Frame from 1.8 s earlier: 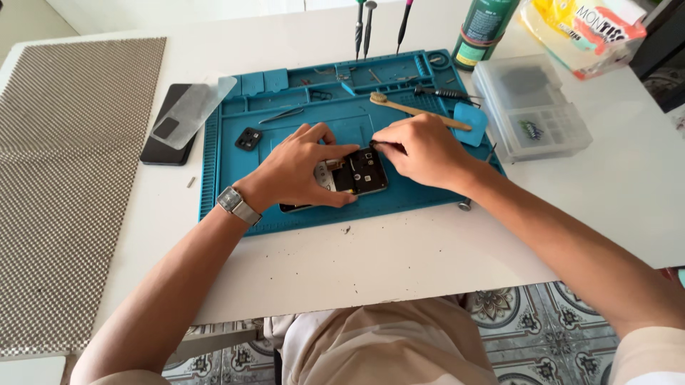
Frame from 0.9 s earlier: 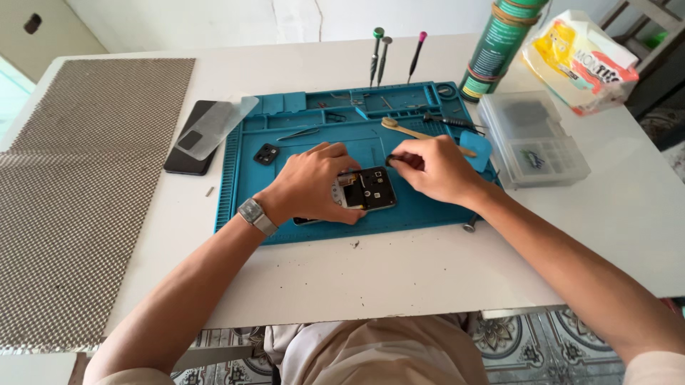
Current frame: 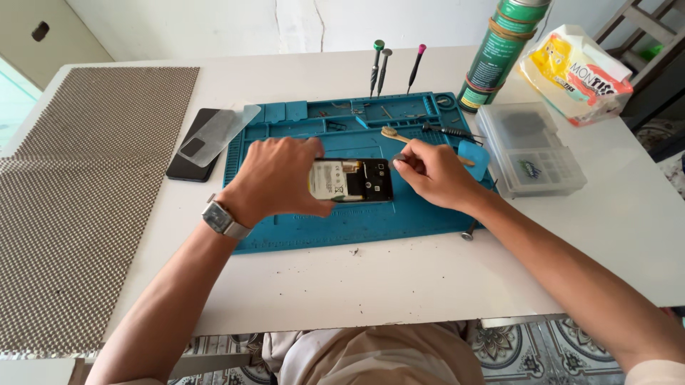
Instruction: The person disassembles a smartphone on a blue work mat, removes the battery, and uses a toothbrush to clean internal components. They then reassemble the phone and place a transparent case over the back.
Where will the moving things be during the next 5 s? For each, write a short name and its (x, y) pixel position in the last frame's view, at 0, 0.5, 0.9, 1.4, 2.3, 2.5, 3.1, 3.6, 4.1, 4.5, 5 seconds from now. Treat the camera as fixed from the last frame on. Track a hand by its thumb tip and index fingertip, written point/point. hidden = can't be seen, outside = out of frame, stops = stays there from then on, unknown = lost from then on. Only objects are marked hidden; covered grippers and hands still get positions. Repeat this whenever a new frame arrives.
smartphone with exposed battery: (340, 180) (363, 153) (362, 151) (362, 154) (356, 152) stops
small dark pry pick: (400, 158) (399, 161) (398, 158) (396, 159) (391, 162) (390, 158) (392, 170) (392, 168) (394, 177) hidden hidden
left hand: (326, 209)/(312, 161) (366, 173)/(329, 89) (376, 197)/(334, 97) (382, 200)/(361, 119) (381, 198)/(374, 150) (379, 199)/(376, 156) (380, 199)/(376, 156) (380, 199)/(378, 151) (379, 201)/(382, 162) (380, 200)/(377, 148) (377, 201)/(376, 149)
right hand: (396, 165)/(403, 168) (397, 164)/(411, 176) (398, 161)/(411, 176) (394, 162)/(409, 178) (391, 164)/(402, 180) (389, 160)/(403, 178) (393, 177)/(406, 189) (393, 177)/(405, 191) (396, 184)/(404, 199) stops

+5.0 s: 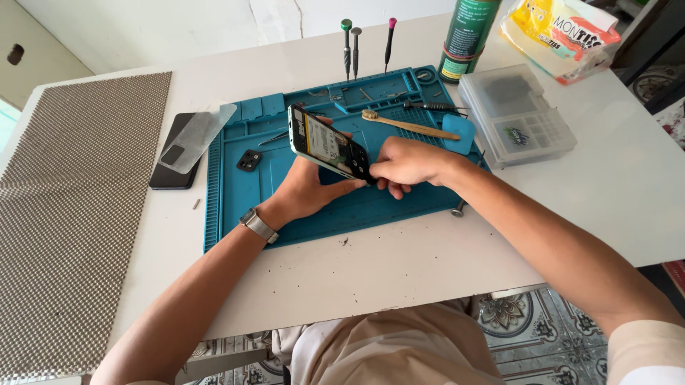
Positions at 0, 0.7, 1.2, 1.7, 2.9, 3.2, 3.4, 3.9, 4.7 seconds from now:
smartphone with exposed battery: (330, 144) (322, 133) (345, 166) (341, 166) (331, 175) stops
small dark pry pick: hidden (369, 115) (364, 121) (352, 135) (350, 153) (349, 153) (349, 153) (350, 153) (342, 147)
left hand: (358, 191)/(351, 138) (321, 143)/(345, 141) (304, 126)/(327, 156) (331, 158)/(329, 153) (306, 131)/(312, 129) (304, 132)/(313, 130) (303, 132)/(312, 131) (299, 131)/(312, 126) (295, 139)/(310, 123)
right hand: (371, 171)/(384, 188) (363, 119)/(371, 137) (359, 128)/(365, 145) (353, 138)/(350, 133) (348, 159)/(364, 168) (348, 161)/(364, 168) (348, 161)/(362, 169) (348, 162)/(364, 169) (343, 154)/(355, 162)

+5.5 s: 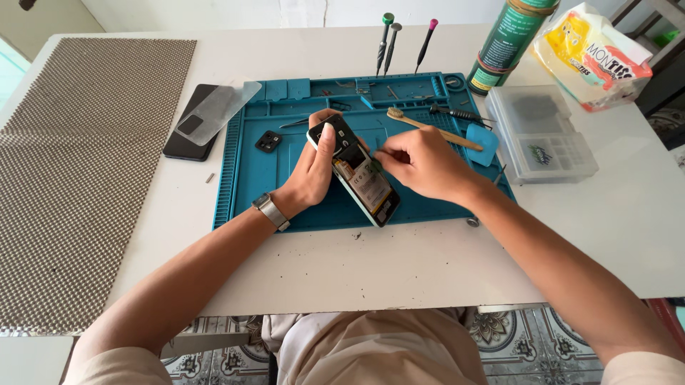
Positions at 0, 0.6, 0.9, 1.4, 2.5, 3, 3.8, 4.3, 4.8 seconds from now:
smartphone with exposed battery: (356, 171) (356, 172) (357, 172) (360, 173) (360, 176) (358, 173) (359, 174) (360, 177) (366, 183)
small dark pry pick: (379, 152) (377, 151) (374, 143) (374, 136) (372, 131) (371, 135) (372, 132) (370, 134) (372, 141)
left hand: (326, 128)/(343, 117) (329, 134)/(344, 119) (328, 134)/(343, 117) (333, 144)/(347, 113) (334, 149)/(347, 118) (341, 138)/(349, 114) (346, 146)/(350, 115) (344, 143)/(348, 120) (375, 185)/(353, 122)
right hand: (379, 159)/(386, 164) (377, 160)/(388, 165) (372, 151)/(383, 160) (372, 142)/(384, 151) (370, 138)/(383, 149) (371, 139)/(390, 150) (372, 137)/(393, 150) (370, 140)/(390, 150) (371, 147)/(395, 155)

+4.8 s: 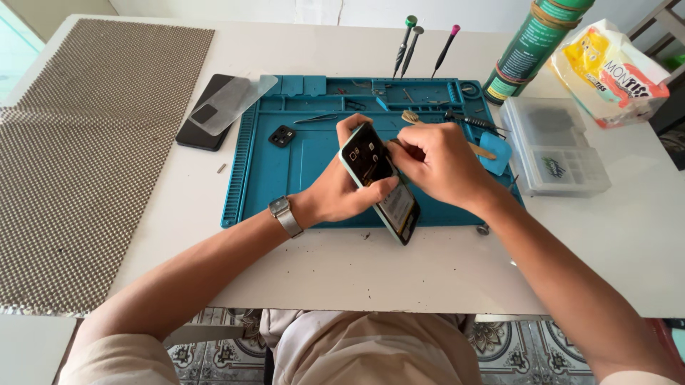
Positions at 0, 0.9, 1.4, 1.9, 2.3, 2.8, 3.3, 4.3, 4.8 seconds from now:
smartphone with exposed battery: (381, 184) (383, 186) (385, 187) (387, 186) (383, 180) (357, 159) stops
small dark pry pick: (391, 142) (383, 133) (380, 130) (403, 152) (404, 161) (394, 165) (397, 173) (389, 160) (385, 165)
left hand: (391, 187)/(372, 122) (381, 189)/(378, 145) (383, 187)/(382, 148) (383, 183)/(386, 157) (377, 162)/(370, 129) (355, 133)/(354, 97) (351, 134)/(350, 99) (371, 136)/(365, 135) (378, 153)/(367, 141)
right hand: (389, 148)/(412, 157) (382, 136)/(400, 150) (379, 136)/(395, 145) (402, 161)/(420, 168) (404, 170)/(412, 173) (395, 173)/(405, 179) (399, 180)/(406, 186) (390, 168)/(395, 171) (385, 174)/(395, 173)

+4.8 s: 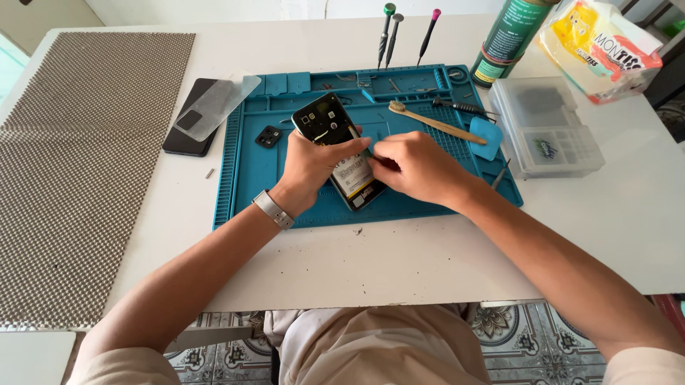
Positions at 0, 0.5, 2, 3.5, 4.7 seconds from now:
left hand: (364, 146)/(352, 134) (357, 148)/(350, 130) (360, 147)/(342, 117) stops

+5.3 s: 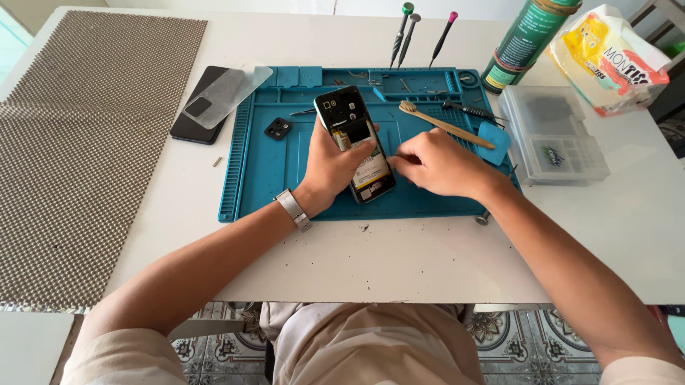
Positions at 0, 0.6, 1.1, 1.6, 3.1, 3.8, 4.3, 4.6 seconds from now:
smartphone with exposed battery: (355, 145) (360, 145) (363, 143) (363, 143) (372, 150) (378, 148) (377, 149) (380, 154)
small dark pry pick: (392, 157) (395, 155) (392, 140) (398, 135) (395, 126) (399, 126) (398, 124) (404, 118)
left hand: (372, 144)/(354, 117) (378, 145)/(365, 117) (380, 145)/(371, 119) (379, 148)/(371, 122) (403, 184)/(391, 114) (413, 214)/(410, 150) (415, 215)/(410, 141) (412, 224)/(410, 158)
right hand: (395, 166)/(400, 173) (394, 163)/(406, 175) (391, 150)/(401, 159) (403, 144)/(394, 143) (401, 140)/(399, 125) (404, 134)/(398, 120) (401, 137)/(402, 104) (406, 128)/(421, 121)

